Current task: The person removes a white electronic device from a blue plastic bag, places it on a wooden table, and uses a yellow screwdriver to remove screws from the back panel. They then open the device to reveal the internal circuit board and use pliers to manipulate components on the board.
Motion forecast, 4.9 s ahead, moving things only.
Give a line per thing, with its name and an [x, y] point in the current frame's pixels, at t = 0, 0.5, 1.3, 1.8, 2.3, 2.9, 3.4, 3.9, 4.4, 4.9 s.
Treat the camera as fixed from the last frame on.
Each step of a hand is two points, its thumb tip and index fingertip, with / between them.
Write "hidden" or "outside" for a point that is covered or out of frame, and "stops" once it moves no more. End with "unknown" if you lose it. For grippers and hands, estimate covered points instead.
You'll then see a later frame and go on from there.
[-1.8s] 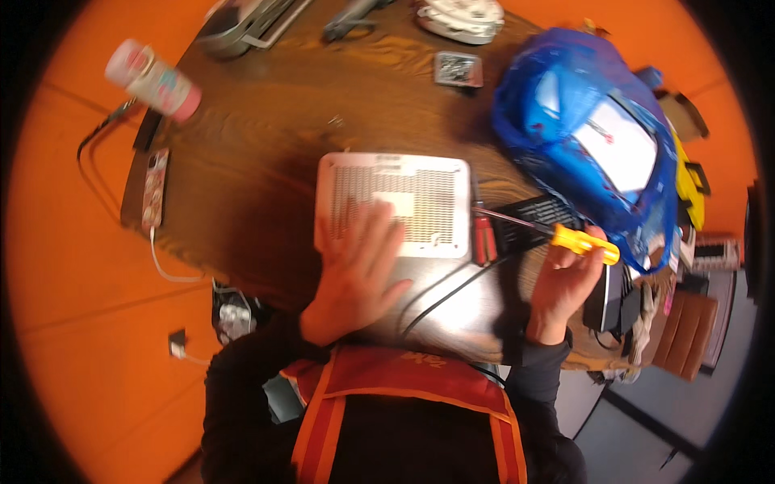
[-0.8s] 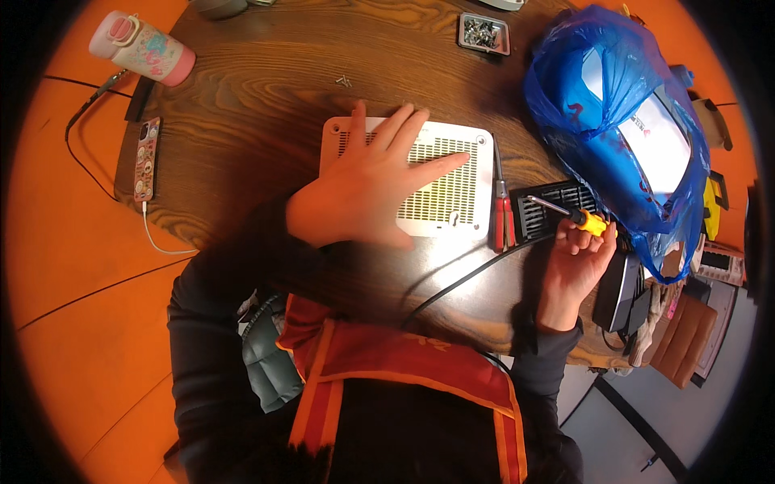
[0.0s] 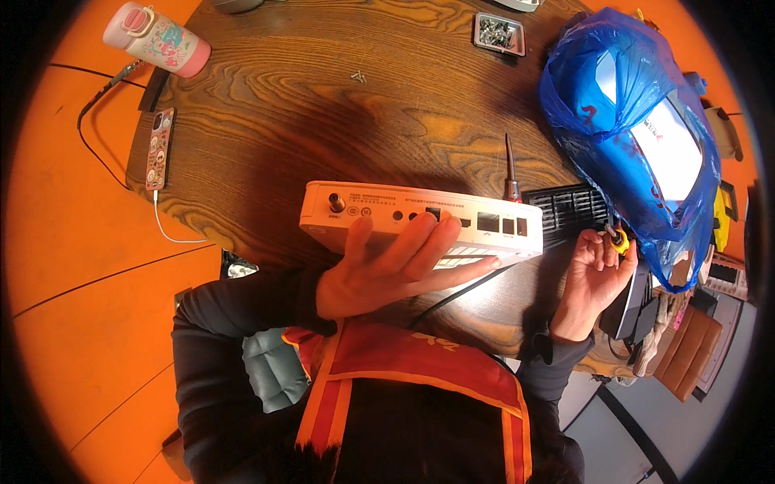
white electronic device with green circuit board: [421, 224] [448, 167] [426, 168] [422, 180] [456, 212] [453, 193] [424, 181] [444, 304] [440, 323] [456, 233]
yellow screwdriver: [618, 238] [617, 239] [612, 234] [615, 218] [563, 212] [574, 272] [574, 236] [497, 320] [484, 329] [508, 256]
left hand: [454, 256]/[491, 256] [423, 257]/[431, 98] [425, 230]/[426, 89] [448, 203]/[492, 187] [462, 233]/[517, 279] [473, 240]/[514, 224] [420, 228]/[466, 194] [447, 304]/[470, 381] [441, 333]/[457, 404] [438, 284]/[382, 112]
right hand: [635, 243]/[623, 230] [634, 241]/[620, 230] [631, 239]/[618, 232] [642, 254]/[633, 222] [553, 274]/[570, 250] [552, 307]/[576, 256] [582, 321]/[572, 231] [505, 405]/[466, 292] [497, 405]/[462, 313] [479, 323]/[491, 219]

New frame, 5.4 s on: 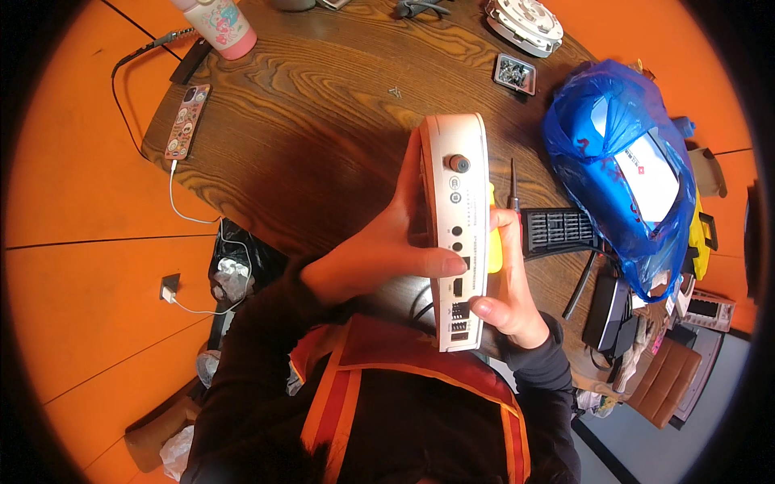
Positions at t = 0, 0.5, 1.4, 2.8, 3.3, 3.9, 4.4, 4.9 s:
white electronic device with green circuit board: [455, 232] [438, 225] [351, 186] [423, 151] [430, 153] [419, 148] [406, 144] [408, 140]
white plastic device cover: [482, 230] [485, 222] [503, 191] hidden hidden hidden [378, 218] [378, 218]
yellow screwdriver: [494, 236] [502, 246] hidden [514, 192] [512, 201] [504, 203] [496, 202] [493, 199]
left hand: [463, 265]/[463, 164] [441, 241]/[422, 144] [297, 145]/[396, 143] [399, 144]/[404, 112] [397, 164]/[396, 108] [392, 155]/[389, 120] [389, 148]/[388, 117] [387, 152]/[382, 117]
right hand: [469, 306]/[484, 227] [490, 284]/[489, 219] [568, 224]/[533, 190] [466, 204]/[515, 200] [466, 219]/[519, 208] [465, 232]/[514, 225] [461, 236]/[506, 224] [464, 232]/[504, 221]

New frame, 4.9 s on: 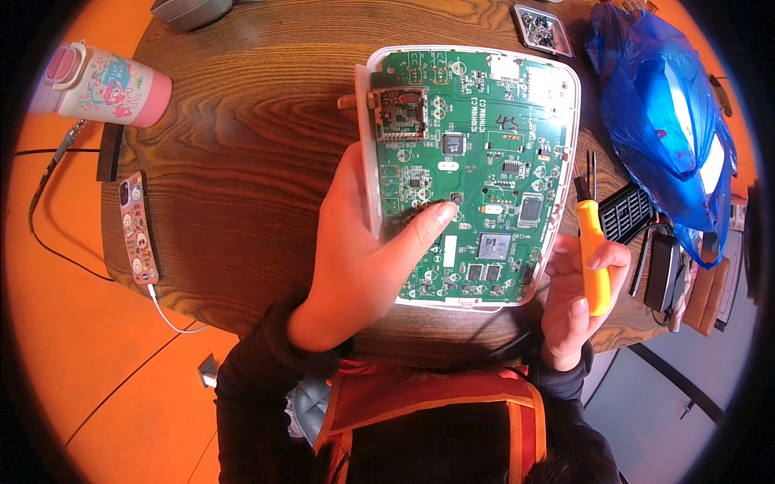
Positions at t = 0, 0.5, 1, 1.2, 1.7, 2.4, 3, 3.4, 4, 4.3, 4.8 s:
white electronic device with green circuit board: [467, 179] [475, 169] [463, 185] [460, 190] [463, 194] [463, 194] [463, 195] [458, 199] [458, 196] [412, 161] [320, 133]
yellow screwdriver: [590, 238] [588, 241] [585, 242] [586, 241] [586, 241] [587, 240] [587, 242] [584, 246] [581, 250] [563, 217] [546, 198]
left hand: [448, 211]/[416, 150] [448, 226]/[409, 148] [442, 209]/[413, 150] [433, 202]/[412, 150] [427, 196]/[415, 150] [403, 160]/[421, 144] [405, 156]/[423, 148] [414, 174]/[417, 155] [430, 198]/[417, 154] [366, 157]/[356, 126] [286, 138]/[330, 138]
right hand: [577, 305]/[595, 253] [574, 301]/[591, 251] [576, 311]/[589, 257] [577, 315]/[589, 260] [578, 306]/[594, 258] [581, 295]/[596, 247] [533, 289]/[596, 254] [554, 296]/[595, 261] [550, 291]/[593, 267] [518, 255]/[545, 226] [552, 261]/[571, 235]

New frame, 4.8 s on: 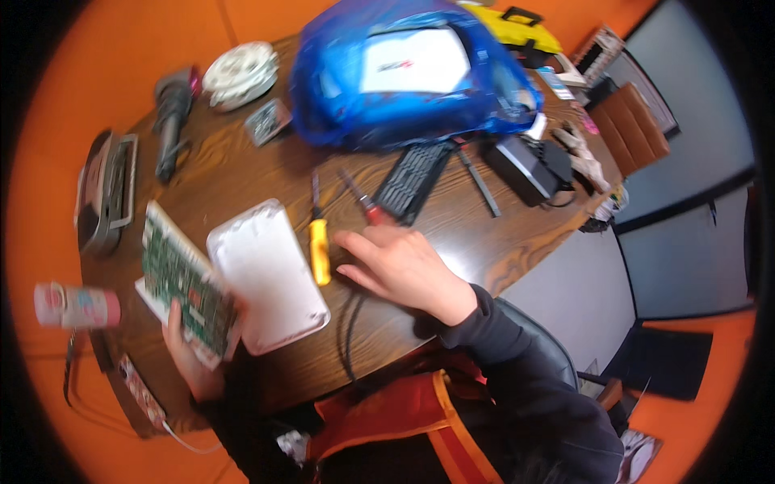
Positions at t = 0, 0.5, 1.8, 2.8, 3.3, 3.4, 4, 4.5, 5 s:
white electronic device with green circuit board: [188, 288] [282, 318] [335, 322] [331, 339] [320, 338] stops
blue plastic bag with contents: [409, 75] [409, 75] [409, 75] [400, 75] [426, 64] [422, 64] [387, 74] [407, 81] [407, 81]
red and black needle-nose pliers: hidden hidden hidden hidden hidden hidden [478, 67] [483, 84] [520, 98]
left hand: [172, 299]/[196, 287] [240, 333]/[271, 313] [317, 376]/[321, 332] [290, 390]/[298, 337] [277, 382]/[287, 339] [274, 383]/[286, 338] [265, 376]/[286, 337] stops
right hand: [350, 267]/[347, 240] [539, 198]/[541, 190] [537, 102]/[526, 86] [473, 111]/[463, 105] [464, 57]/[463, 66] [469, 95]/[454, 93] [435, 110]/[433, 99] [478, 90]/[475, 90] [542, 83]/[537, 86]

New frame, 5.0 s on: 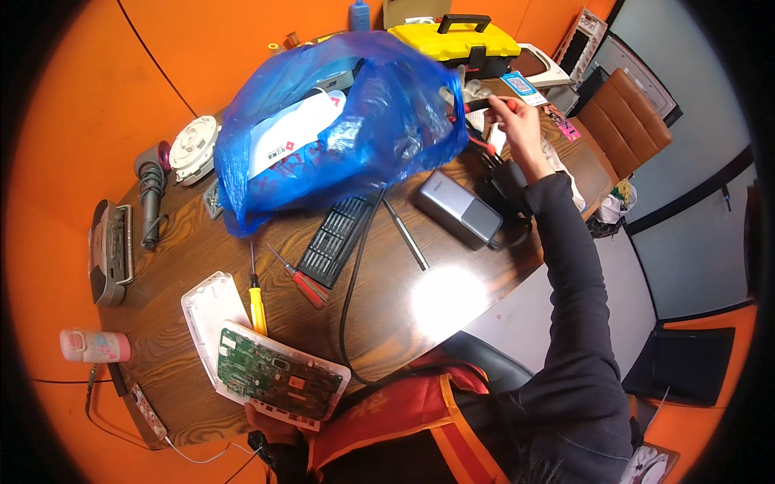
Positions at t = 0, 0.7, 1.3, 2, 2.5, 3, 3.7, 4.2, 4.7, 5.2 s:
white electronic device with green circuit board: [281, 375] [278, 370] [271, 363] [294, 410] [307, 402] [314, 398] [313, 398] [320, 406] [309, 411] [305, 418]
red and black needle-nose pliers: [472, 119] [450, 114] [473, 253] outside [447, 291] [461, 290] [483, 261] [480, 295] [454, 348] [427, 351]
left hand: [238, 406]/[256, 373] [236, 400]/[252, 368] [236, 393]/[245, 366] [267, 445]/[264, 416] [282, 438]/[278, 410] [301, 440]/[291, 407] [320, 428]/[305, 396] [305, 437]/[305, 405] [307, 437]/[299, 413] [302, 440]/[293, 425]
right hand: [488, 98]/[485, 103] [480, 100]/[475, 100] [569, 321]/[592, 278] [530, 456]/[537, 458] [476, 310]/[467, 311] [473, 323]/[479, 303] [497, 296]/[495, 290] [520, 335]/[457, 314] [462, 391]/[477, 374] [440, 381]/[451, 370]

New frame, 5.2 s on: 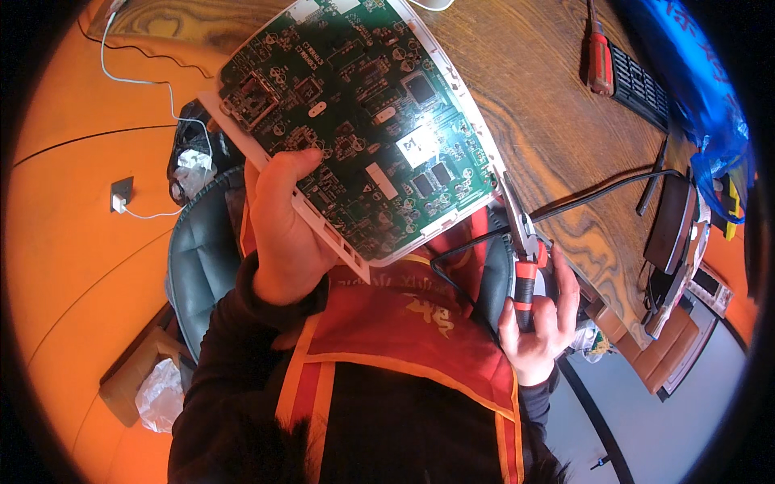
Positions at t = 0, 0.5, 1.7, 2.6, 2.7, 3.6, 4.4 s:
white electronic device with green circuit board: [354, 131] [357, 133] [369, 141] [372, 141] [382, 141] [381, 140] [392, 147]
red and black needle-nose pliers: [524, 252] [550, 259] [512, 302] [574, 285] [550, 294] [516, 297] [562, 308]
left hand: [294, 157]/[316, 118] [311, 178]/[319, 158] [293, 172]/[309, 150] [300, 152]/[316, 129] [308, 144]/[323, 118] [292, 149]/[308, 141] [300, 128]/[334, 109]
right hand: [509, 298]/[532, 303] [520, 303]/[535, 311] [557, 343]/[501, 323] [593, 339]/[545, 307] [572, 348]/[528, 324] [550, 330]/[511, 334] [578, 334]/[521, 346]

